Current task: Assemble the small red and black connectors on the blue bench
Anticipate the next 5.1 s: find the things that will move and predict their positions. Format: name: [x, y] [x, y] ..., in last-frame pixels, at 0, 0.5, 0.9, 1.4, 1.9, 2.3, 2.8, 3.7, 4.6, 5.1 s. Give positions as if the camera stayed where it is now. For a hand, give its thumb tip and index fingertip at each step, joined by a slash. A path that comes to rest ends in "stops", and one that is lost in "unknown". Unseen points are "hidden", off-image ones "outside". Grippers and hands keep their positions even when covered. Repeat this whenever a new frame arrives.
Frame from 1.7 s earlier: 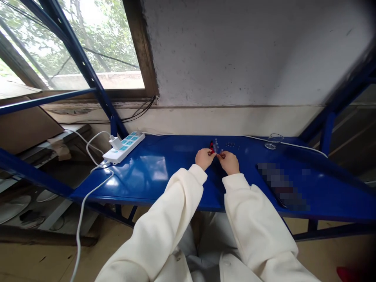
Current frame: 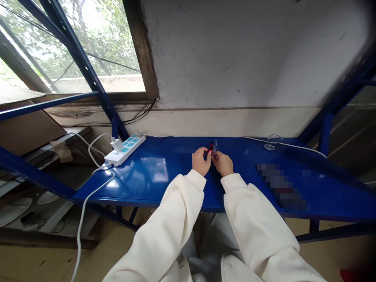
red and black connector: [209, 153] [208, 153] [208, 153] [208, 154] [205, 153] [197, 153] [170, 151] stops
small red and black screwdriver: [216, 157] [215, 157] [214, 157] [214, 158] [214, 157] [207, 158] [209, 156] [221, 152] [219, 156] [218, 156]
left hand: [210, 153]/[208, 151] [208, 152]/[206, 151] [209, 152]/[209, 151] [209, 153]/[208, 154] [210, 153]/[208, 155] [202, 155]/[201, 156] [172, 154]/[171, 155] [172, 152]/[166, 149] [208, 157]/[214, 149] [206, 154]/[207, 153]
right hand: [212, 157]/[214, 157] [211, 158]/[213, 159] [211, 158]/[213, 160] [210, 156]/[211, 158] [210, 155]/[209, 156] [203, 156]/[201, 154] [206, 153]/[203, 151] [218, 148]/[217, 148] [216, 157]/[219, 155] [215, 156]/[218, 155]

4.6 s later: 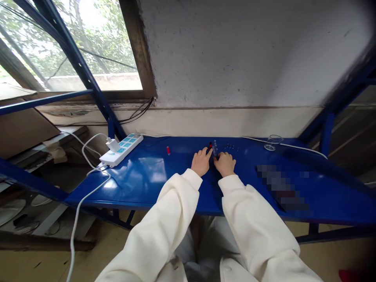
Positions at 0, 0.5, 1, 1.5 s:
red and black connector: [210, 148] [207, 154] stops
left hand: [207, 158]/[213, 149] [206, 154]/[206, 154] [203, 154]/[203, 153] [203, 153]/[203, 153]

